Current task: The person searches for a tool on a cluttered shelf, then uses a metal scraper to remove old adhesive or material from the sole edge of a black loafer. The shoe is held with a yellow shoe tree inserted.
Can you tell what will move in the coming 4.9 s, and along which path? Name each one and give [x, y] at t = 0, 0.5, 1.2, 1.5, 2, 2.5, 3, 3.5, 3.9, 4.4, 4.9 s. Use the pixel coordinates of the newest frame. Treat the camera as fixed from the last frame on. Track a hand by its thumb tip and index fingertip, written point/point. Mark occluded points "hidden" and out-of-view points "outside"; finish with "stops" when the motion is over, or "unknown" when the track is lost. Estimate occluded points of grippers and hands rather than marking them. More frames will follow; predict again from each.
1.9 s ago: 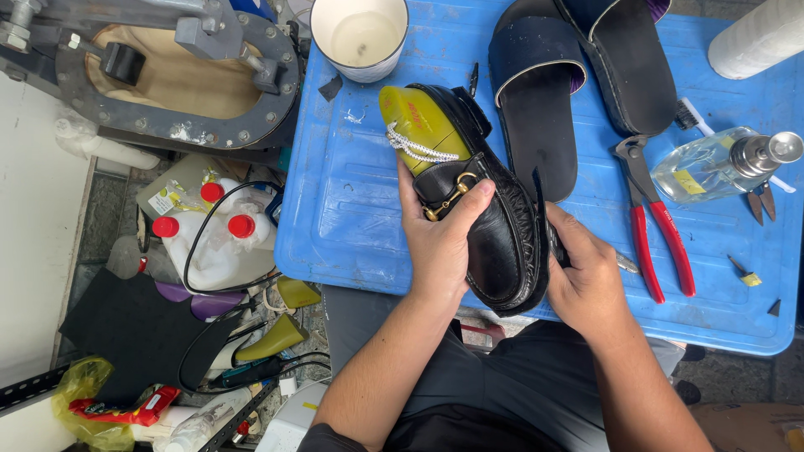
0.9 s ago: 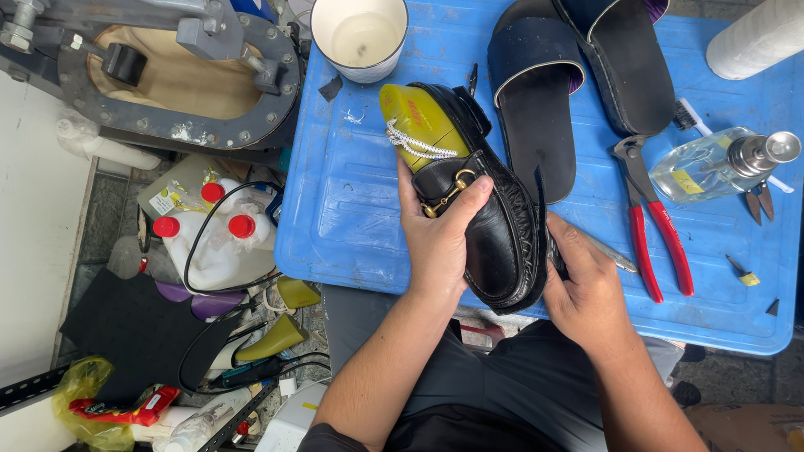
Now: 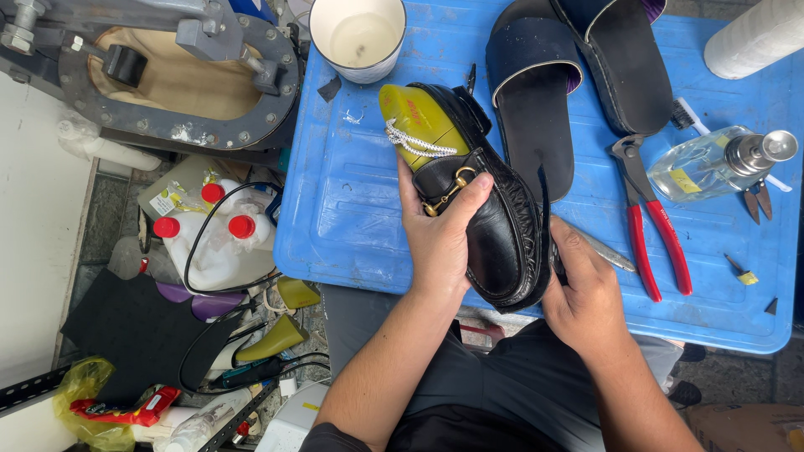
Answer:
black loafer with yellow shoe tree: [471, 192] [473, 192] [473, 188] [475, 185] [486, 200] [496, 199] [495, 201] [496, 200] stops
metal sole trimming tool: [558, 266] [557, 270] [557, 277] [557, 291] [588, 280] [598, 277] stops
left hand: [488, 182]/[421, 132] [488, 182]/[424, 131] [489, 176]/[423, 126] [490, 175]/[415, 134] [497, 220]/[419, 161] [524, 238]/[570, 191] [537, 253]/[565, 197] [537, 252]/[569, 197] [538, 253]/[569, 197] [540, 254]/[570, 194] [535, 254]/[571, 190]
right hand: [534, 256]/[543, 214] [535, 261]/[544, 220] [536, 266]/[545, 225] [512, 300]/[557, 223] [516, 308]/[572, 222] [529, 309]/[580, 219] [528, 309]/[576, 221] [527, 313]/[578, 222] [525, 312]/[580, 227] stops

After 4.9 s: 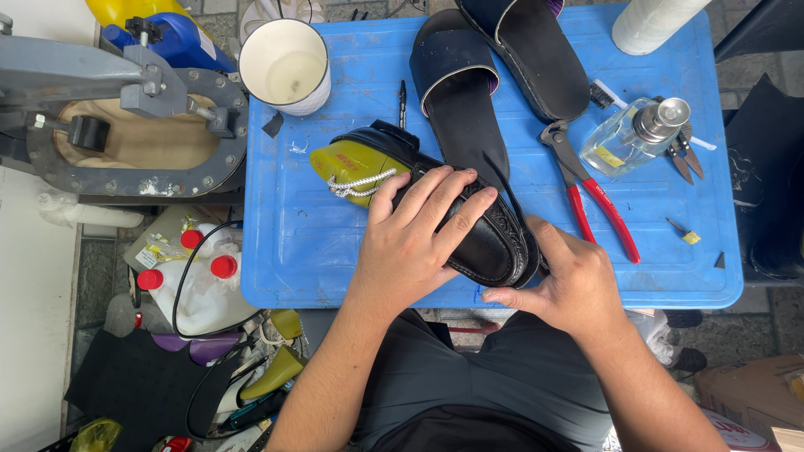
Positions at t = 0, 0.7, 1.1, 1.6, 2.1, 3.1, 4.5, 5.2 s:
black loafer with yellow shoe tree: [430, 201] [429, 199] [429, 199] [428, 198] [425, 197] [422, 195] [418, 218] [416, 218]
left hand: [479, 251]/[491, 188] [480, 250]/[493, 186] [478, 251]/[494, 184] [479, 250]/[493, 182] [472, 251]/[494, 181] [473, 246]/[491, 174] [461, 264]/[483, 186] [464, 262]/[481, 184]
right hand: [482, 304]/[526, 223] [482, 302]/[527, 227] [485, 304]/[530, 226] [499, 303]/[529, 222] [497, 299]/[530, 223] [496, 289]/[537, 224] [489, 291]/[528, 222] [487, 288]/[529, 225]

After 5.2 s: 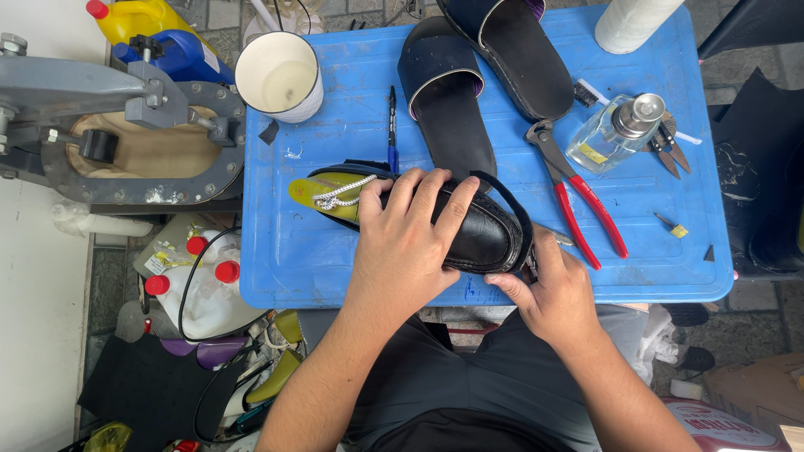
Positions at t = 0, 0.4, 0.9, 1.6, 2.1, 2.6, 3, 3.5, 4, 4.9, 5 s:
black loafer with yellow shoe tree: [412, 216] [411, 218] [410, 224] [409, 226] [398, 247] [398, 250] [398, 250] [395, 256] [394, 258] stops
metal sole trimming tool: [530, 267] [533, 264] [532, 258] [528, 258] [523, 251] [520, 254] [518, 254] [513, 251] [511, 255] [513, 247] [512, 247]
left hand: [460, 258]/[472, 180] [456, 268]/[473, 171] [455, 272]/[463, 177] [453, 273]/[461, 181] [452, 281]/[446, 189] [453, 283]/[442, 187] [453, 285]/[439, 191] [454, 286]/[432, 200] [453, 289]/[433, 202] [460, 272]/[447, 211] [461, 273]/[447, 212]
right hand: [483, 283]/[524, 221] [489, 273]/[530, 218] [485, 267]/[519, 215] [490, 261]/[525, 219] [479, 270]/[511, 215] [477, 265]/[513, 216] [478, 263]/[510, 217] [479, 257]/[504, 220] [479, 255]/[505, 225] [476, 263]/[508, 220] [475, 262]/[509, 220]

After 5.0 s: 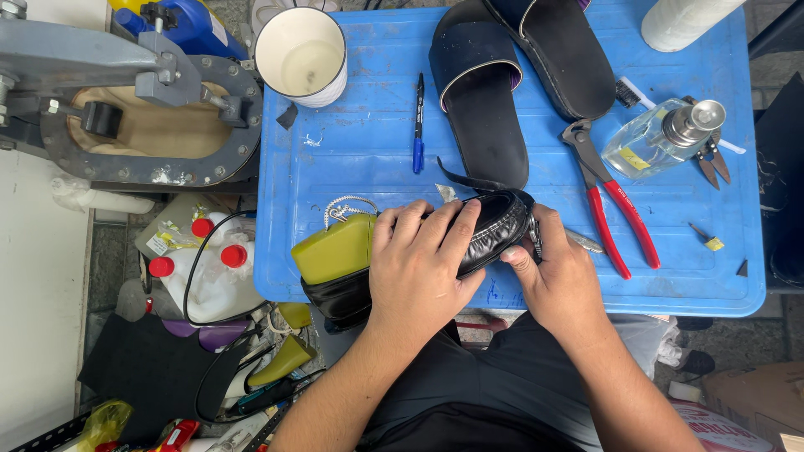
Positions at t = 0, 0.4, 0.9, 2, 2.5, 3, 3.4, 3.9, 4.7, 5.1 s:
black loafer with yellow shoe tree: [412, 254] [411, 256] [410, 253] [403, 253] [403, 254] [399, 252] [401, 249] [417, 241] [441, 256] [434, 256]
metal sole trimming tool: [535, 239] [536, 235] [533, 236] [517, 217] [517, 219] [508, 229] [555, 226] [537, 228] [564, 220] [526, 181]
left hand: [482, 264]/[474, 201] [482, 261]/[473, 200] [482, 258]/[471, 198] [488, 242]/[457, 182] [480, 240]/[458, 183] [471, 229]/[454, 176] [476, 237]/[455, 172] [430, 277]/[400, 212] [484, 167]/[500, 171] [465, 150]/[480, 168]
right hand: [498, 254]/[531, 209] [499, 249]/[533, 210] [500, 244]/[535, 209] [472, 247]/[525, 183] [471, 249]/[524, 187] [474, 242]/[514, 204] [521, 219]/[530, 185] [498, 214]/[511, 191] [530, 216]/[525, 193] [511, 190]/[511, 180]

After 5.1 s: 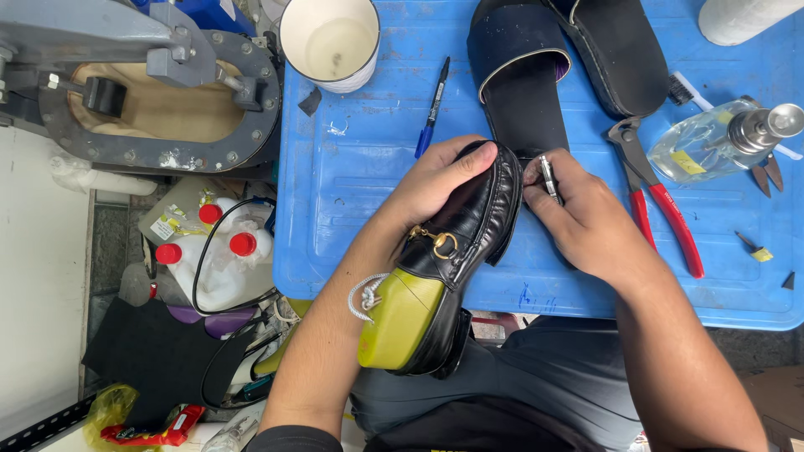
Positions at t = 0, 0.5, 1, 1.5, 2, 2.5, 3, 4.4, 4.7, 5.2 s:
black loafer with yellow shoe tree: [448, 259] [440, 262] [434, 269] stops
metal sole trimming tool: [550, 183] [525, 175] [524, 184] [522, 187] [520, 189] stops
right hand: [534, 192]/[534, 181] [514, 181]/[520, 162] [507, 197]/[508, 168] [503, 186]/[517, 188] [497, 180]/[517, 191] [492, 180]/[518, 195] [495, 180]/[519, 198] [500, 183]/[527, 199] stops

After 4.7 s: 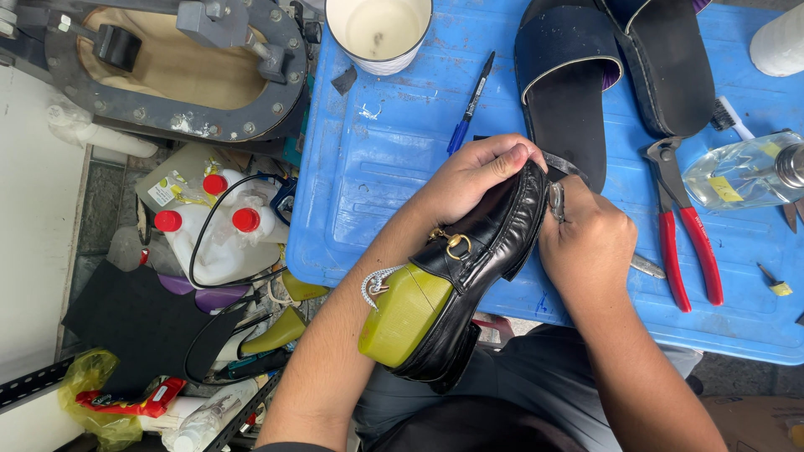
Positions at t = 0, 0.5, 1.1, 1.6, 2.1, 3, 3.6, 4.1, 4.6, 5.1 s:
black loafer with yellow shoe tree: [460, 266] [460, 265] [453, 271] [455, 272] [454, 273] [453, 271] [452, 269] [488, 279] [494, 281] [496, 283]
metal sole trimming tool: [557, 202] [556, 203] [549, 203] [546, 205] [544, 210] [541, 219] [541, 222] [555, 216] stops
left hand: [526, 150]/[546, 169] [525, 146]/[543, 169] [524, 141]/[520, 171] [527, 144]/[523, 175] [526, 144]/[521, 175] [525, 143]/[520, 174] [523, 140]/[523, 168] [513, 134]/[514, 161] stops
right hand: [535, 189]/[562, 209] [535, 191]/[562, 209] [528, 221]/[528, 197] [517, 219]/[526, 202] [515, 222]/[525, 207] [518, 232]/[532, 223] [518, 235]/[531, 224] [534, 260]/[527, 204] [521, 286]/[534, 194] [523, 287]/[535, 197]

